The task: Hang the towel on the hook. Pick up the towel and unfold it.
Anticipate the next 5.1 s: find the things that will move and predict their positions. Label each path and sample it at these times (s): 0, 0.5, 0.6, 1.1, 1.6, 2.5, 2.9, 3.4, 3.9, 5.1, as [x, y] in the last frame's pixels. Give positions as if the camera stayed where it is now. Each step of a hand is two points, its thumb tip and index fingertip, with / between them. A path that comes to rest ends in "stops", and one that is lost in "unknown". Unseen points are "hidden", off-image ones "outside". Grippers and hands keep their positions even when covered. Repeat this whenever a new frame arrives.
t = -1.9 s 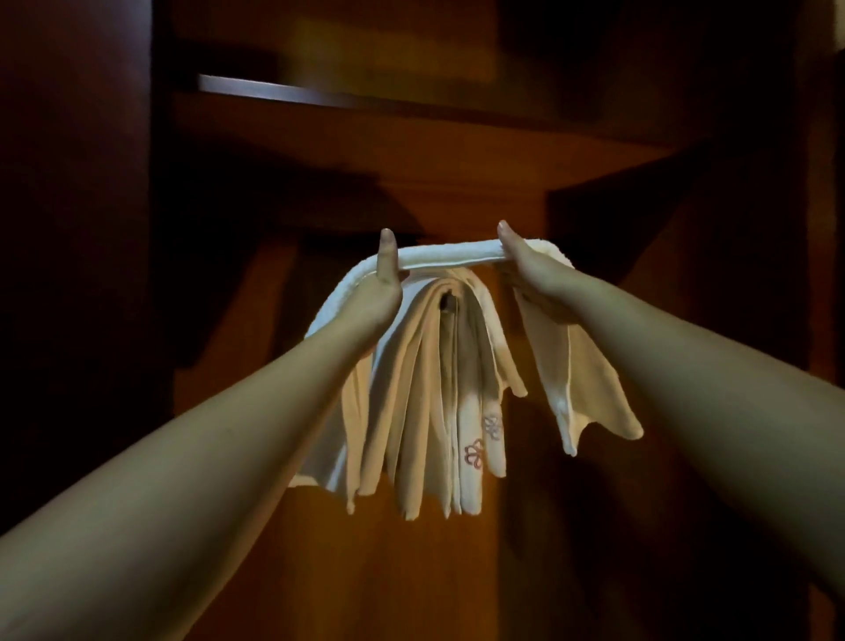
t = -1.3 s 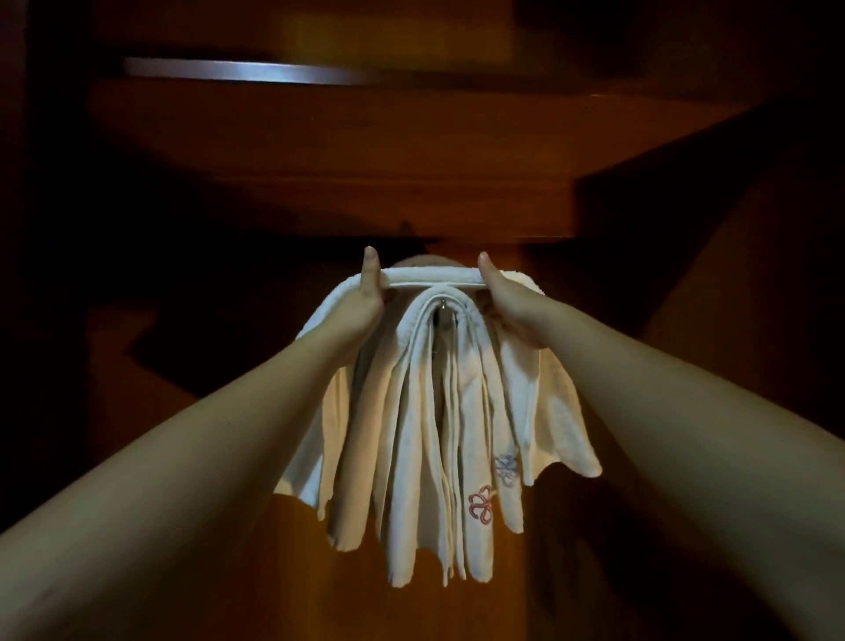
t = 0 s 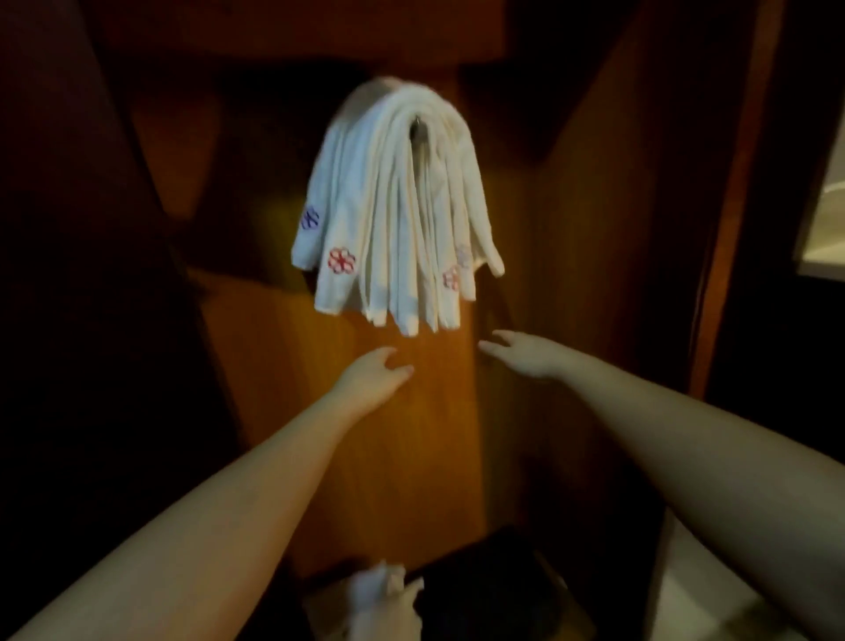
left hand: [414, 365]/[394, 344] [573, 585]/[557, 543] [622, 624]/[603, 580] outside outside outside outside outside outside outside
right hand: [477, 339]/[491, 331] [654, 633]/[674, 595] outside outside outside outside outside outside outside outside

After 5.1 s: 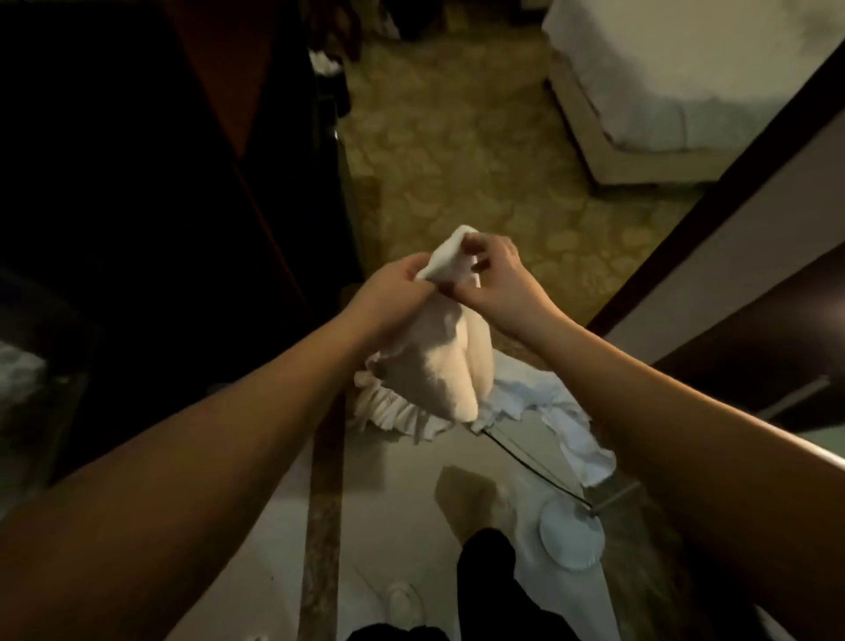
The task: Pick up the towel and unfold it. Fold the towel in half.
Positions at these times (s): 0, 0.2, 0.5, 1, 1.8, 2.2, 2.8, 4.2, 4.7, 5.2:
white towel with purple flower: [438, 344] [394, 348] [267, 508] hidden hidden hidden hidden hidden hidden hidden
left hand: [436, 279]/[452, 265] [391, 256]/[403, 231] [122, 484]/[61, 391] unknown
right hand: [445, 287]/[457, 246] [376, 263]/[393, 171] [123, 421]/[160, 469] unknown

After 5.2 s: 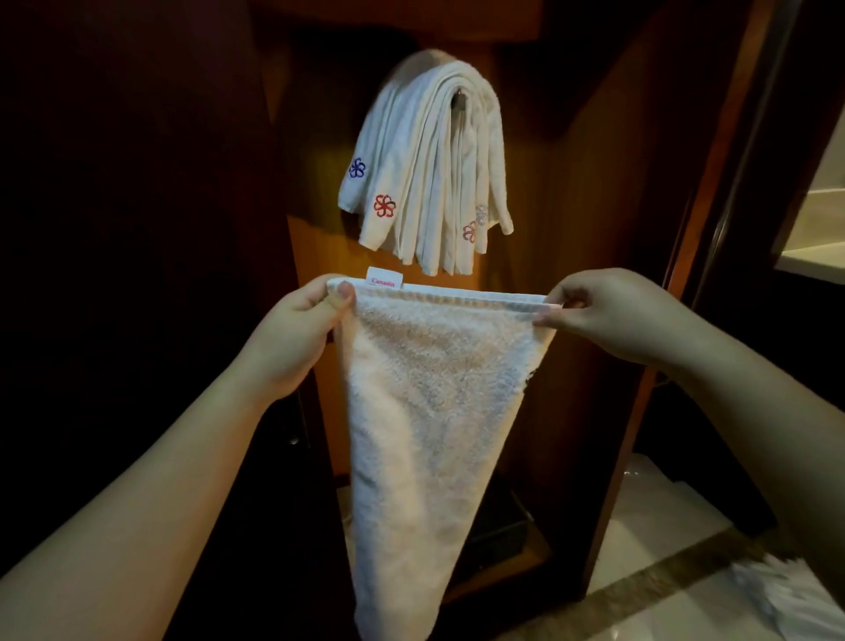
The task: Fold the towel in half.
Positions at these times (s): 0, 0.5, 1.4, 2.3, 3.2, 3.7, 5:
white towel with purple flower: [429, 443] [453, 465] [455, 484] [446, 536] [469, 545] [504, 475] [467, 417]
left hand: [350, 278]/[370, 288] [356, 309]/[383, 311] [399, 360]/[401, 347] [403, 454]/[418, 449] [413, 423]/[479, 459] [472, 392]/[479, 411] [446, 233]/[433, 238]
right hand: [527, 314]/[540, 321] [551, 316]/[544, 310] [533, 332]/[497, 340] [478, 456]/[461, 463] [473, 455]/[447, 448] [503, 323]/[465, 342] [486, 468]/[456, 456]

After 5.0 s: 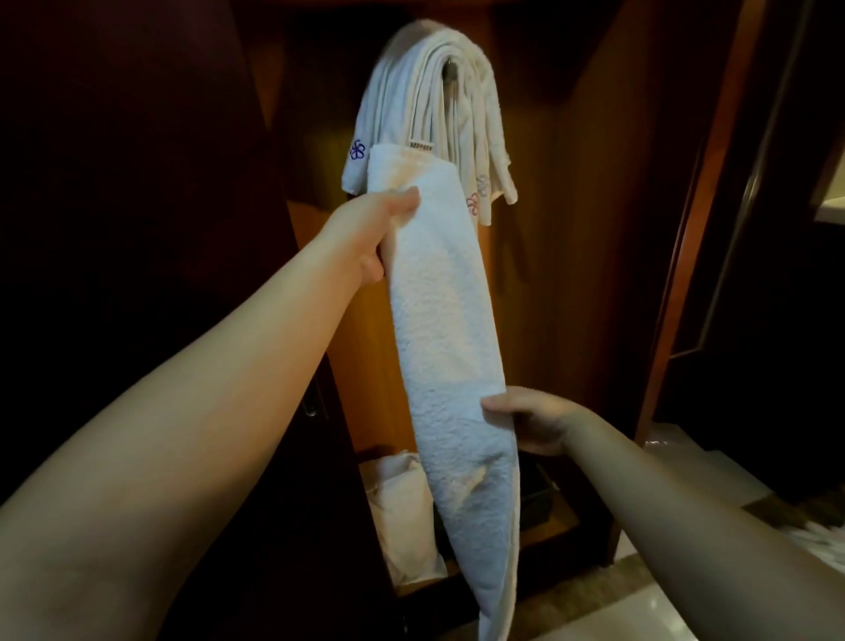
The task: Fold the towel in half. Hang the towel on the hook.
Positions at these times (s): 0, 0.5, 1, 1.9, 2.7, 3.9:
white towel with purple flower: [456, 377] [490, 425] [511, 284] [500, 152] [506, 103] outside
left hand: [426, 203]/[416, 209] [407, 250]/[406, 261] [462, 344]/[482, 362] [447, 262]/[514, 268] [451, 89]/[496, 90] outside/[406, 6]
right hand: [474, 422]/[451, 416] [524, 410]/[473, 411] [528, 260]/[487, 273] [472, 138]/[464, 176] [572, 53]/[567, 104] outside

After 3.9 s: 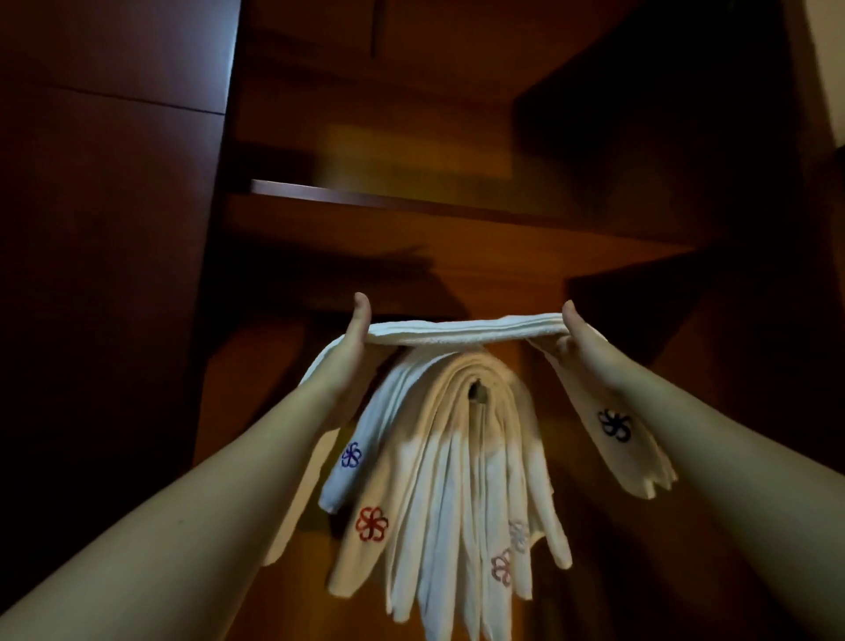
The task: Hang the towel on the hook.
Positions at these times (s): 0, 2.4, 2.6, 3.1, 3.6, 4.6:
white towel with purple flower: [462, 329] [438, 337] [438, 337] [438, 337] hidden hidden
left hand: [366, 296]/[429, 334] [363, 411]/[368, 432] [398, 468]/[392, 477] outside unknown
right hand: [558, 300]/[528, 319] [548, 388]/[538, 410] [566, 448]/[548, 459] outside unknown

